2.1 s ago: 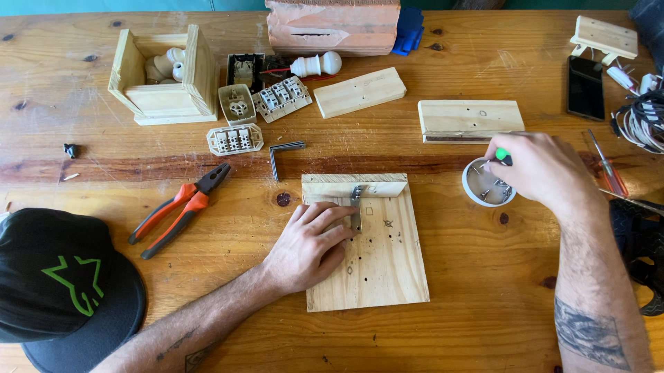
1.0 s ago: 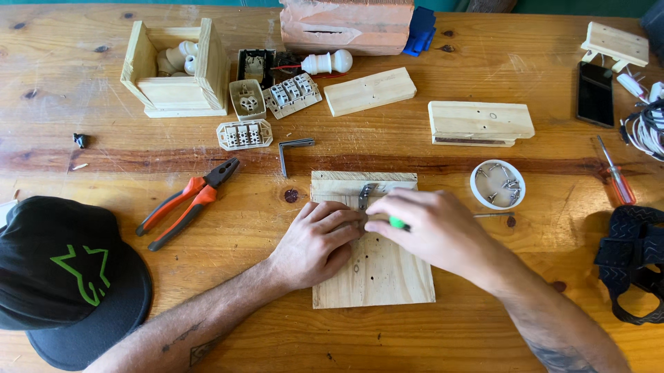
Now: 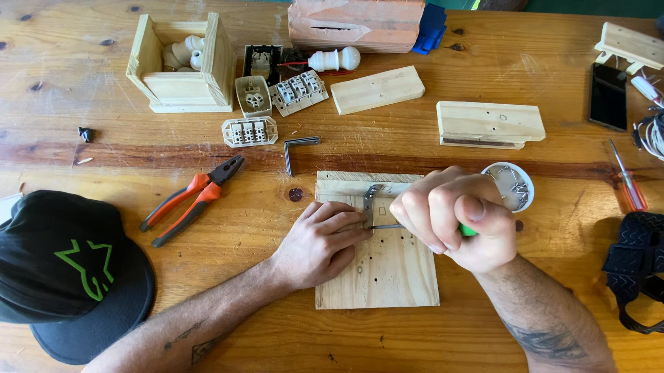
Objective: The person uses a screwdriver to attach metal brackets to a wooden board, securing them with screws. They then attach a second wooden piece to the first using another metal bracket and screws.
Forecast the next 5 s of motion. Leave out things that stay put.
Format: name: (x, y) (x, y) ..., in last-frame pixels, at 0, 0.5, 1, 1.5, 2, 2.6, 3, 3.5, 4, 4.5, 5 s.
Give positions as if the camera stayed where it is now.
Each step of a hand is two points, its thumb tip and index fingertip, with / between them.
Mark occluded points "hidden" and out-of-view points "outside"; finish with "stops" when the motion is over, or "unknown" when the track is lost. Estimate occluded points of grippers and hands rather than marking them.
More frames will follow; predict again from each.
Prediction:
green and black screwdriver: (441, 227) (410, 183) (418, 178) (408, 208) (406, 206) (412, 201) (408, 198) (408, 193) (411, 192) (409, 195) (407, 200)
right hand: (459, 205)/(453, 246) (451, 151)/(420, 151) (444, 153)/(448, 135) (430, 212)/(430, 191) (442, 204)/(425, 191) (454, 193)/(434, 179) (449, 194)/(429, 179) (449, 187)/(437, 174) (450, 180)/(437, 166) (446, 186)/(435, 172) (439, 194)/(428, 176)

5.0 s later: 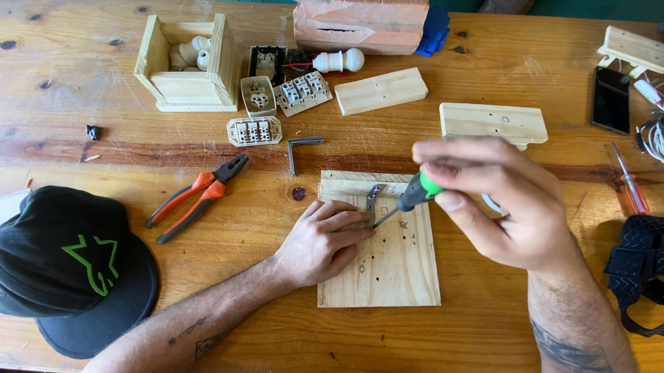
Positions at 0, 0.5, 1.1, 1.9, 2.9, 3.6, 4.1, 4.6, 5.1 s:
green and black screwdriver: (410, 199) (415, 211) (416, 212) (412, 215) (406, 220) (408, 218) (407, 216) (413, 216) (408, 219)
right hand: (441, 193)/(431, 175) (429, 217)/(454, 199) (441, 212)/(462, 209) (442, 220)/(445, 210) (429, 220)/(431, 218) (423, 227)/(442, 218) (437, 218)/(437, 211) (423, 229)/(443, 211) (432, 228)/(440, 216)

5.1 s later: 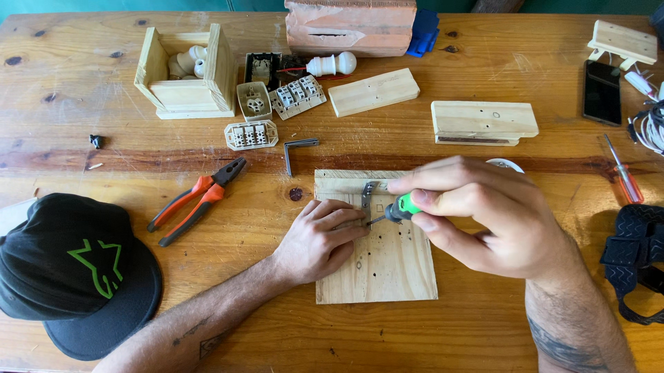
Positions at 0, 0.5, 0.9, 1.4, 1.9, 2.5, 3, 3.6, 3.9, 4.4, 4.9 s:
green and black screwdriver: (394, 211) (398, 208) (397, 207) (397, 210) (391, 205) (410, 179) (398, 176) (400, 164) (399, 158) (402, 156) (389, 160)
right hand: (417, 219)/(423, 207) (399, 224)/(426, 195) (397, 223)/(424, 193) (414, 218)/(442, 203) (410, 211)/(414, 195) (424, 179)/(446, 154) (415, 176)/(432, 154) (415, 153)/(435, 134) (429, 144)/(433, 132) (434, 134)/(429, 118) (400, 154)/(410, 130)

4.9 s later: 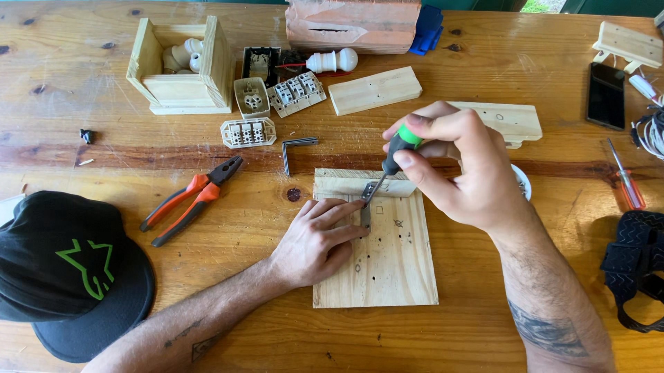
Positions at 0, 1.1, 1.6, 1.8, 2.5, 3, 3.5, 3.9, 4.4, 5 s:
green and black screwdriver: (392, 164) (414, 158) (401, 165) (408, 158) (547, 178) (450, 280) (512, 256) (505, 248) (538, 217) (530, 101)
wooden plank marked with a circle: (489, 121) (489, 121) (489, 121) (489, 121) (489, 121) (489, 121) (489, 121) (489, 121) (489, 121) (465, 112)
left hand: (347, 240)/(367, 232) (347, 242)/(367, 233) (346, 240)/(366, 232) (347, 242)/(366, 233) (346, 238)/(364, 229) (316, 194)/(319, 157) (291, 185)/(328, 185) (306, 203)/(332, 193) (311, 192)/(328, 175) (313, 191)/(328, 179)
right hand: (404, 157)/(415, 132) (420, 135)/(460, 122) (426, 156)/(428, 132) (423, 137)/(446, 122) (497, 165)/(528, 158) (405, 322)/(408, 304) (458, 257)/(450, 249) (450, 244)/(441, 224) (452, 199)/(481, 200) (462, 136)/(481, 105)

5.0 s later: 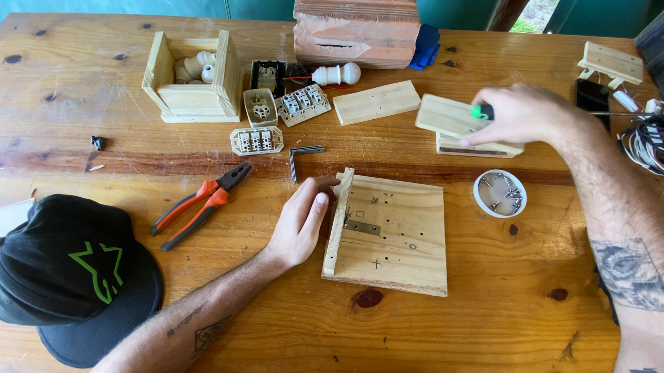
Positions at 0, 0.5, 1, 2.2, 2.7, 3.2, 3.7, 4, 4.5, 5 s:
green and black screwdriver: (524, 113) (427, 126) (525, 118) (440, 290) (450, 250) (453, 260) (465, 260) (468, 259) (461, 263) (461, 264)
wooden board with bracketed upright side: (386, 233) (386, 233) (386, 233) (390, 230) (382, 193) (379, 184) stops
wooden plank marked with a circle: (467, 121) (375, 143) (384, 124) stops
wooden plank marked with a crossed circle: hidden (490, 136) (477, 131) (381, 310) (386, 263) (384, 254) (386, 253) (384, 253) (395, 268) (390, 264)
metal L-bracket: hidden hidden hidden hidden hidden hidden hidden (283, 142) (389, 276) (385, 266)
left hand: (323, 195)/(336, 184) (322, 190)/(339, 179) (324, 192)/(337, 186) (323, 190)/(335, 184) (313, 186)/(327, 162) (299, 155)/(309, 140) (294, 148)/(307, 138) (295, 123)/(291, 116) (399, 263)/(397, 253) (385, 288)/(381, 232)
right hand: (462, 146)/(478, 117) (367, 166)/(384, 128) (472, 154)/(479, 112) (376, 338)/(395, 293) (380, 286)/(392, 242) (385, 276)/(401, 258) (405, 268)/(411, 251) (401, 280)/(406, 239) (400, 289)/(403, 249) (400, 291)/(405, 251)

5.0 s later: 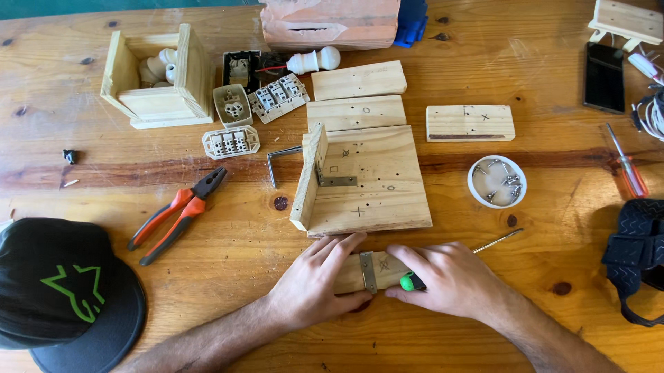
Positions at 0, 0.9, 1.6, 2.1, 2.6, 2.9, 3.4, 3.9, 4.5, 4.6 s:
green and black screwdriver: (451, 263) (450, 265) (450, 265) (530, 225) (541, 194) (537, 190) (451, 261) (425, 264) stops
wooden plank marked with a crossed circle: (371, 271) (371, 270) (372, 270) (373, 270) (374, 268) (373, 267) (370, 269) (355, 272) stops
left hand: (370, 294)/(362, 236) (369, 289)/(366, 237) (370, 288)/(367, 238) (373, 295)/(356, 242) (375, 294)/(356, 253) (371, 287)/(356, 251) (373, 288)/(358, 238) (374, 287)/(360, 243) (372, 289)/(361, 238) (371, 289)/(361, 238)
right hand: (388, 294)/(392, 251) (387, 294)/(394, 255) (386, 295)/(393, 254) (464, 210)/(467, 196) (489, 190)/(484, 163) (484, 188)/(483, 155) (404, 260)/(393, 256) (396, 274)/(377, 264) stops

